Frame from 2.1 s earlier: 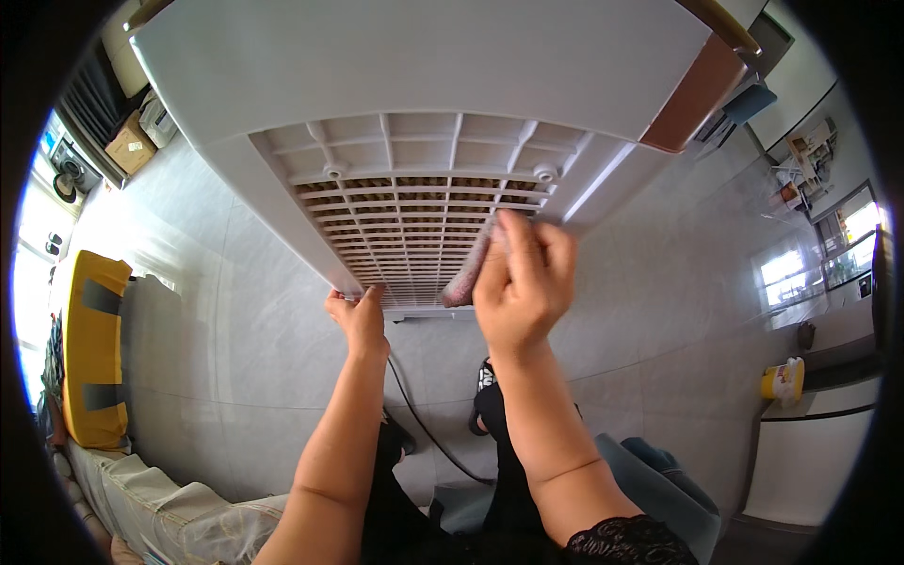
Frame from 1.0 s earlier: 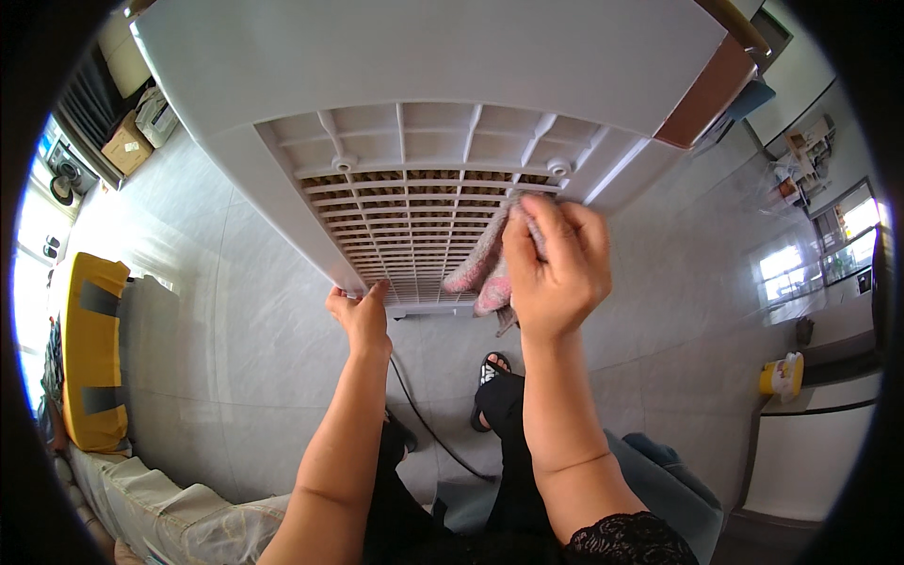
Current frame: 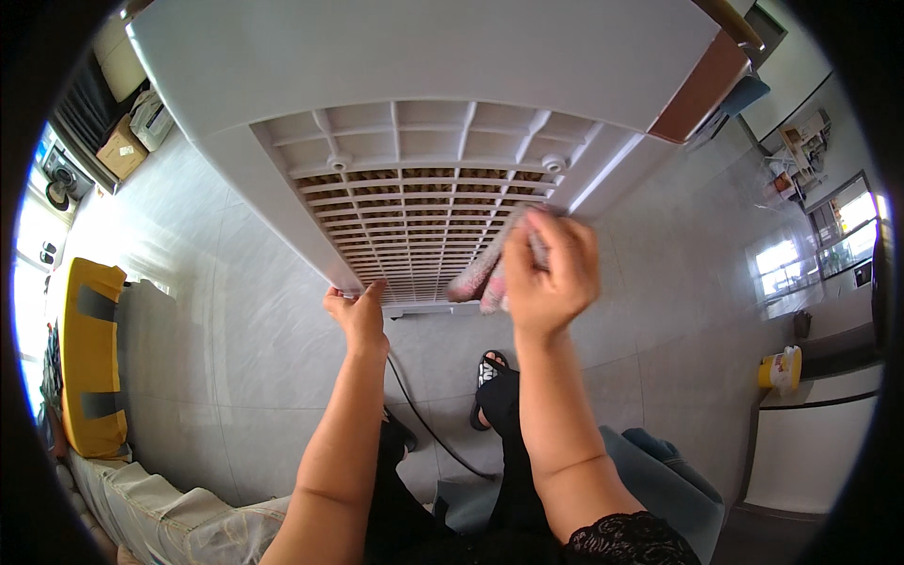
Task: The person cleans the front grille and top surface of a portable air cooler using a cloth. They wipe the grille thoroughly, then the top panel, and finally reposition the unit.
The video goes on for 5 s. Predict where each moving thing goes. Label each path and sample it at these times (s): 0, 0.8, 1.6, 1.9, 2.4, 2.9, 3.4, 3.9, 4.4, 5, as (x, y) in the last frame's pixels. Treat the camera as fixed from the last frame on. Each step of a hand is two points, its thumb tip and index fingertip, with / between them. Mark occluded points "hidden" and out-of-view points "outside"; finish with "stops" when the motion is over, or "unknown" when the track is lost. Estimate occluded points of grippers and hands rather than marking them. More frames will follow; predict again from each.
pink and grey cleaning cloth: (490, 264) (480, 265) (492, 286) (490, 280) (459, 288) (489, 284) (471, 292) (477, 293) (450, 294) (466, 297)
right hand: (527, 224)/(534, 211) (490, 229)/(495, 228) (522, 231)/(528, 228) (528, 231)/(539, 235) (478, 238)/(485, 227) (520, 230)/(520, 220) (490, 236)/(498, 224) (513, 235)/(520, 225) (505, 238)/(513, 232) (508, 242)/(513, 241)

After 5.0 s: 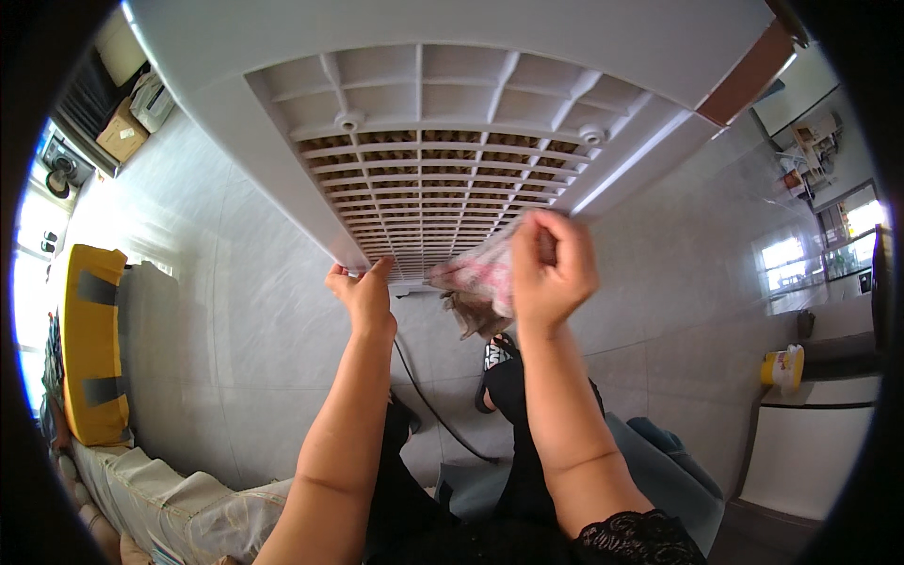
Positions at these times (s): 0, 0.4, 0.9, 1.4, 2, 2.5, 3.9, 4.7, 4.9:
pink and grey cleaning cloth: (482, 278) (477, 274) (467, 283) (485, 278) (459, 294) (466, 309) (483, 285) (472, 288) (473, 295)
right hand: (529, 219)/(535, 218) (502, 226)/(512, 221) (487, 241)/(494, 241) (516, 232)/(524, 231) (478, 263)/(483, 256) (470, 257)/(474, 253) (509, 242)/(515, 241) (491, 245)/(498, 241) (498, 247)/(504, 240)

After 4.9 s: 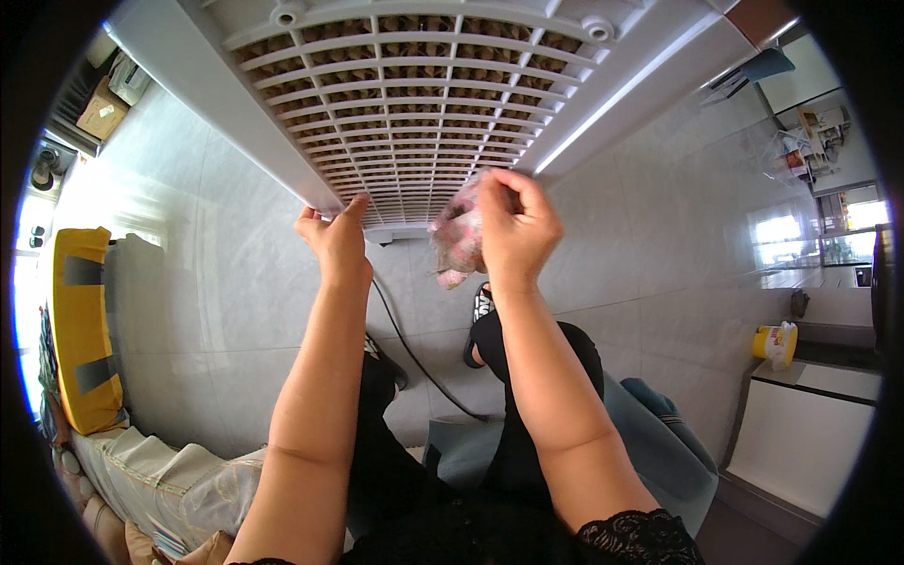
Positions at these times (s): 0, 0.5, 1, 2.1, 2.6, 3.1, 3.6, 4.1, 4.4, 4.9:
pink and grey cleaning cloth: (459, 236) (459, 223) (462, 228) (478, 233) (449, 241) (461, 231) (453, 233) (451, 234) (449, 234) (445, 239)
right hand: (488, 182)/(496, 174) (485, 174)/(488, 168) (485, 180)/(486, 172) (508, 186)/(512, 181) (474, 184)/(480, 180) (487, 183)/(489, 176) (490, 184)/(490, 186) (480, 188)/(483, 193) (477, 184)/(481, 190) (465, 193)/(470, 198)

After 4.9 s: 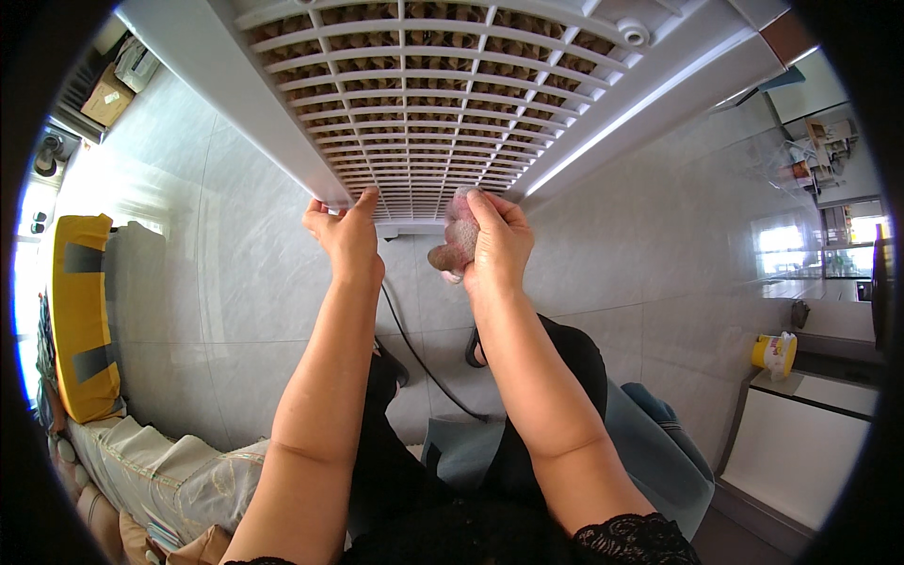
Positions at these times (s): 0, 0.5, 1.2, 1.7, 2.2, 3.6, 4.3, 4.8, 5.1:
right hand: (478, 192)/(482, 197) (501, 190)/(506, 198) (483, 204)/(490, 205) (485, 197)/(492, 205) (472, 205)/(480, 209) (487, 205)/(494, 212) (475, 206)/(486, 212) (485, 207)/(493, 217) (479, 208)/(484, 214)

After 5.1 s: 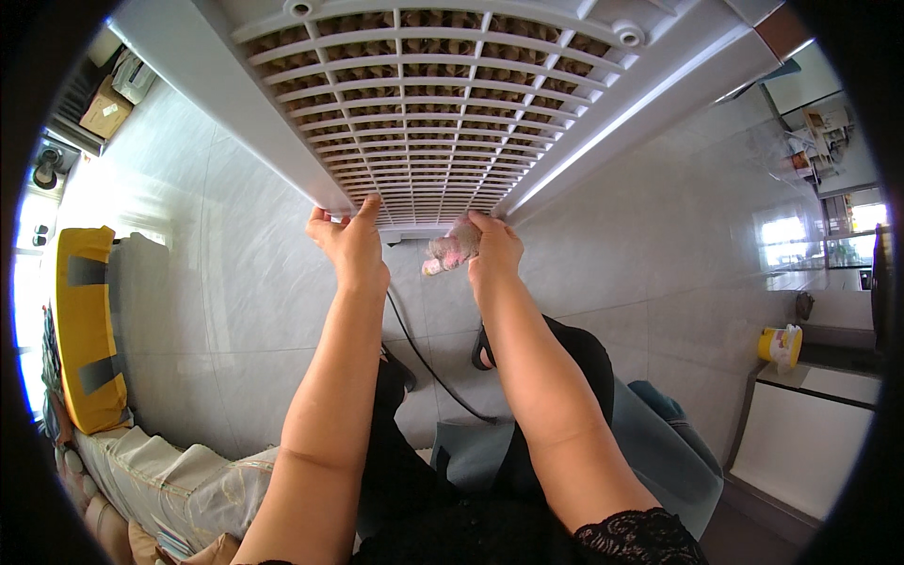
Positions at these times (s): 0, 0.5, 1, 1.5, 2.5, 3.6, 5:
pink and grey cleaning cloth: (453, 247) (450, 245) (453, 246) (444, 246) (437, 244) (426, 247) (395, 240)
right hand: (480, 211)/(486, 217) (475, 213)/(485, 219) (472, 213)/(479, 219) (463, 218)/(469, 222) (449, 221)/(454, 221) (456, 218)/(462, 218) (399, 219)/(407, 218)

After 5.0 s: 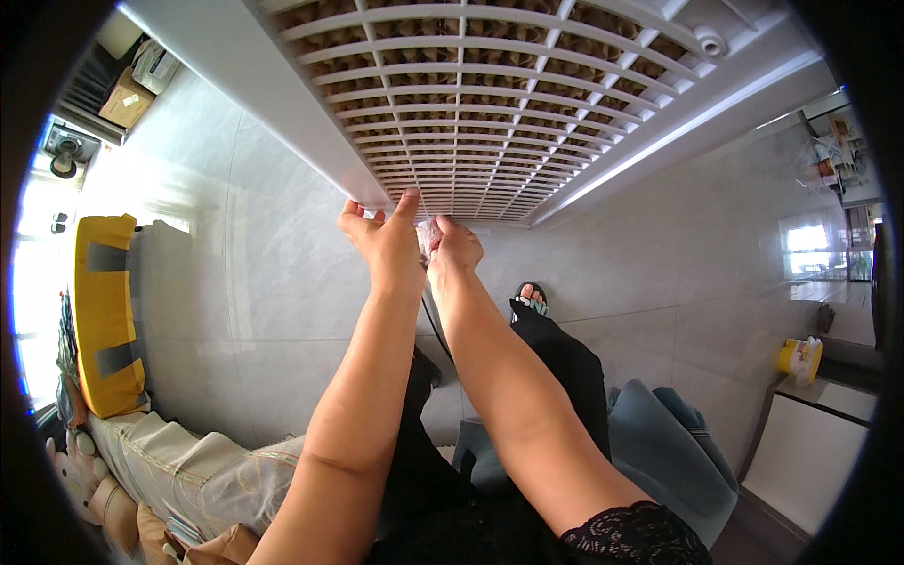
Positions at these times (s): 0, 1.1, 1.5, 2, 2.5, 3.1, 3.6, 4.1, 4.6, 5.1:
pink and grey cleaning cloth: (429, 236) (419, 228) (456, 231) (499, 236) (486, 242) (473, 254) (461, 266) (544, 294) (642, 184) (638, 209)
white portable air cooler: (480, 81) (480, 81) (480, 81) (480, 81) (480, 81) (480, 81) (480, 81) (480, 81) (480, 81) (536, 50)
left hand: (414, 188)/(361, 192) (412, 190)/(360, 196) (411, 189)/(361, 194) (415, 186)/(361, 193) (412, 190)/(360, 196) (412, 189)/(358, 196) (407, 191)/(355, 195) (513, 285)/(556, 275) (773, 237)/(814, 168) unknown
right hand: (435, 215)/(442, 214) (418, 211)/(429, 223) (410, 217)/(427, 221) (516, 223)/(521, 228) (515, 225)/(522, 231) (404, 217)/(415, 225) (475, 246)/(482, 252) (528, 321)/(543, 282) (624, 190)/(653, 164) (634, 212)/(655, 196)

